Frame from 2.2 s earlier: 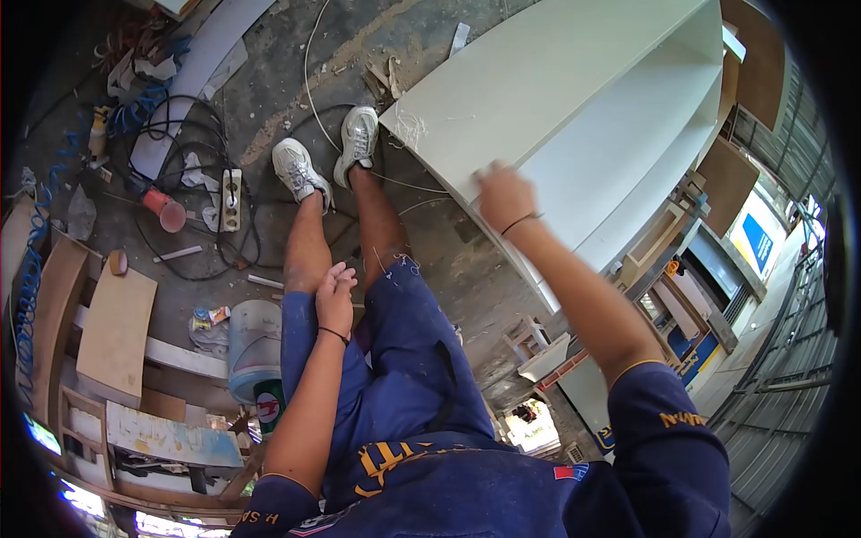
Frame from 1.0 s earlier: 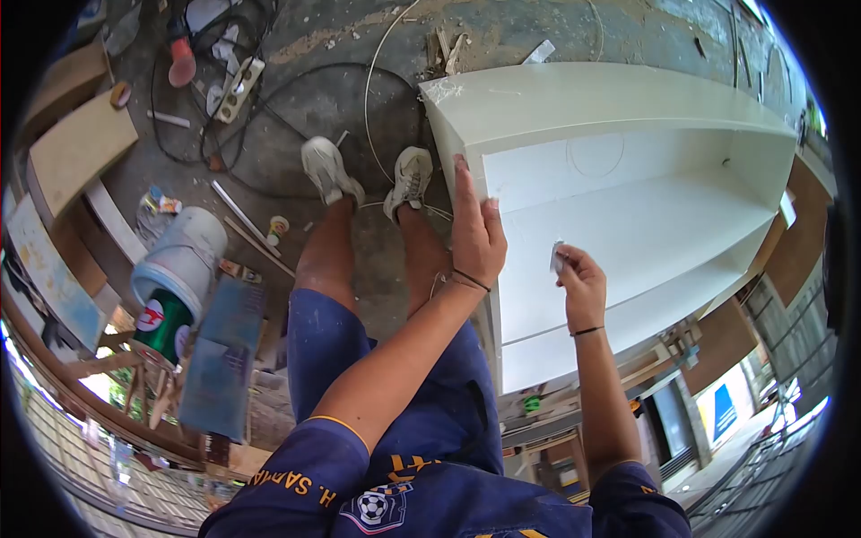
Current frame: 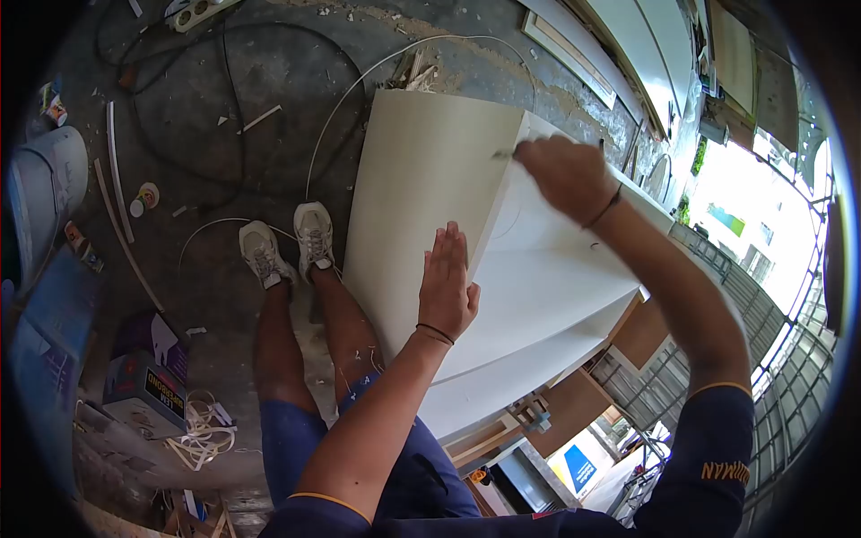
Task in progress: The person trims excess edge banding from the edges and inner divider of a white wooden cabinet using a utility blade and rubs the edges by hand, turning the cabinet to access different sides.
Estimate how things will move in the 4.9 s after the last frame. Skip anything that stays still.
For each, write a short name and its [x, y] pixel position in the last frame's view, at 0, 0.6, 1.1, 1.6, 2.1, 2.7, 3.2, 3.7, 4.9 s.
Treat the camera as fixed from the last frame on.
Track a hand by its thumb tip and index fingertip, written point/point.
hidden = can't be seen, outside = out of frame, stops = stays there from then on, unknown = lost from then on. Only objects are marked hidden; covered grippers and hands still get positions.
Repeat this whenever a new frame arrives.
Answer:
small metal utility blade: [504, 155] [518, 111] [485, 193] [539, 78] [498, 146] [513, 104] [505, 123] [495, 107] [534, 65]
right hand: [528, 160]/[529, 157] [545, 122]/[542, 119] [517, 192]/[510, 185] [555, 89]/[558, 84] [529, 147]/[521, 142] [539, 109]/[537, 102] [531, 125]/[528, 120] [527, 111]/[520, 105] [561, 70]/[561, 72]

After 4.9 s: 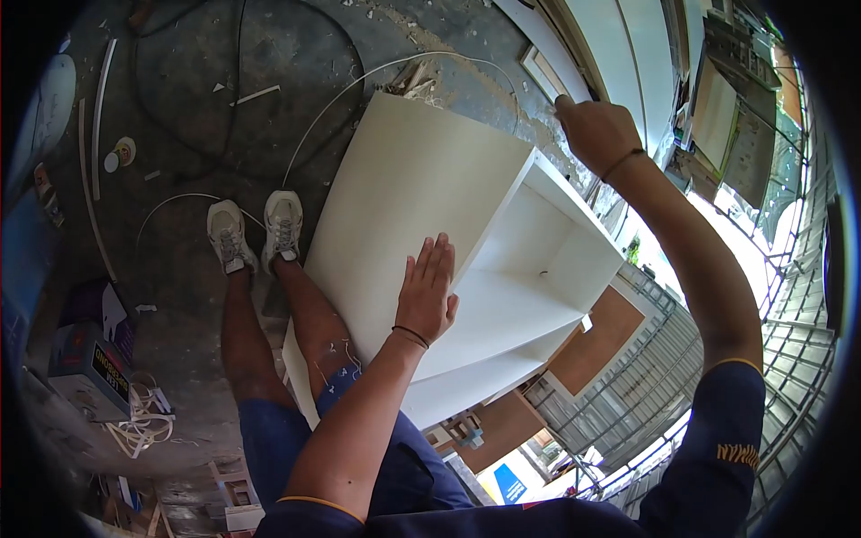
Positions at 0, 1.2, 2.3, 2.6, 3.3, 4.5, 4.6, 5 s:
small metal utility blade: [550, 108] [561, 247] [380, 363] [514, 142] [490, 174] [399, 318] [443, 248] [417, 295]
left hand: [448, 292]/[446, 243] [494, 230]/[501, 192] [386, 419]/[370, 387] [387, 421]/[370, 388] [389, 421]/[370, 386] [324, 472]/[327, 461] [312, 470]/[317, 462] [322, 463]/[325, 457]
right hand: [573, 118]/[571, 119] [560, 260]/[561, 245] [401, 362]/[395, 355] [542, 165]/[527, 146] [501, 187]/[497, 179] [412, 333]/[395, 316] [465, 267]/[450, 247] [439, 311]/[428, 299]

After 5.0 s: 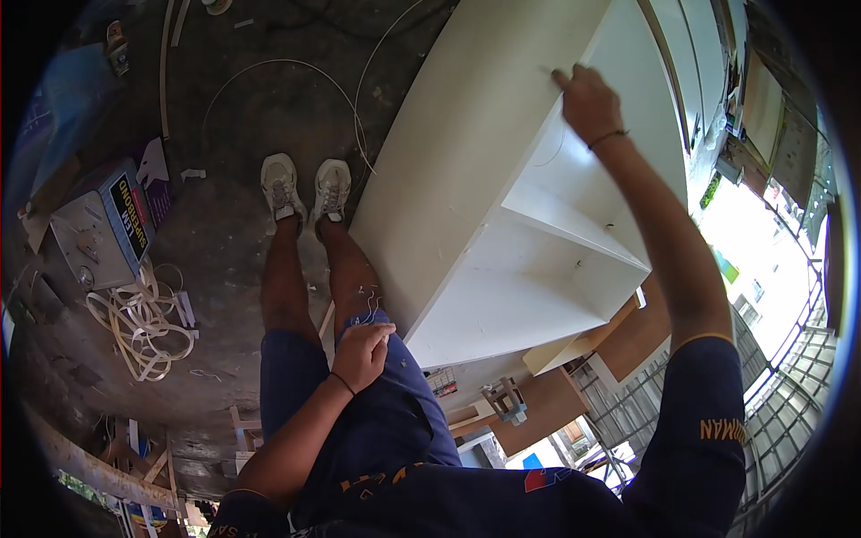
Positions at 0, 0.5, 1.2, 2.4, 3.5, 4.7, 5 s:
small metal utility blade: [548, 71] [549, 74] [494, 158] [424, 285] [433, 278] [488, 194] [390, 326]
left hand: [387, 339]/[394, 329] [389, 336]/[396, 328] [395, 334]/[401, 326] [339, 386]/[345, 382] [370, 379]/[372, 369] [386, 392]/[375, 369] [371, 407]/[366, 394]
right hand: [571, 89]/[558, 77] [564, 88]/[548, 76] [506, 171]/[496, 162] [432, 295]/[428, 285] [455, 274]/[443, 264] [504, 205]/[487, 187] [408, 338]/[396, 327]

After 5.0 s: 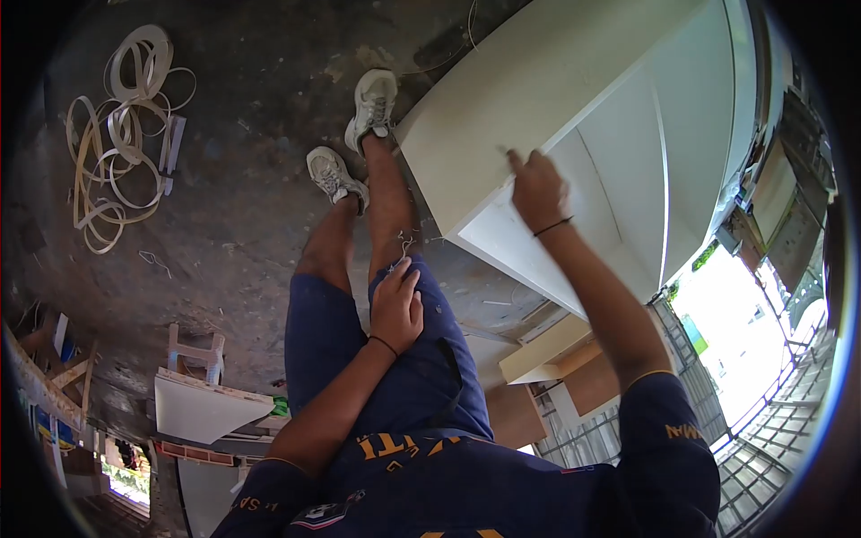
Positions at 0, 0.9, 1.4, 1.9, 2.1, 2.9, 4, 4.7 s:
small metal utility blade: [504, 152] [425, 240] [533, 133] [620, 64] [482, 184] [548, 103] [486, 179] [404, 269]
left hand: [414, 294]/[414, 269] [387, 287]/[377, 274] [394, 282]/[385, 265] [434, 252]/[426, 229] [450, 238]/[449, 222] [368, 233]/[369, 228] [347, 267]/[345, 255] [341, 271]/[342, 258]
right hand: [523, 174]/[513, 154] [443, 256]/[435, 242] [545, 152]/[532, 133] [630, 75]/[617, 63] [493, 189]/[491, 183] [562, 122]/[546, 103] [492, 196]/[484, 175] [424, 272]/[425, 262]

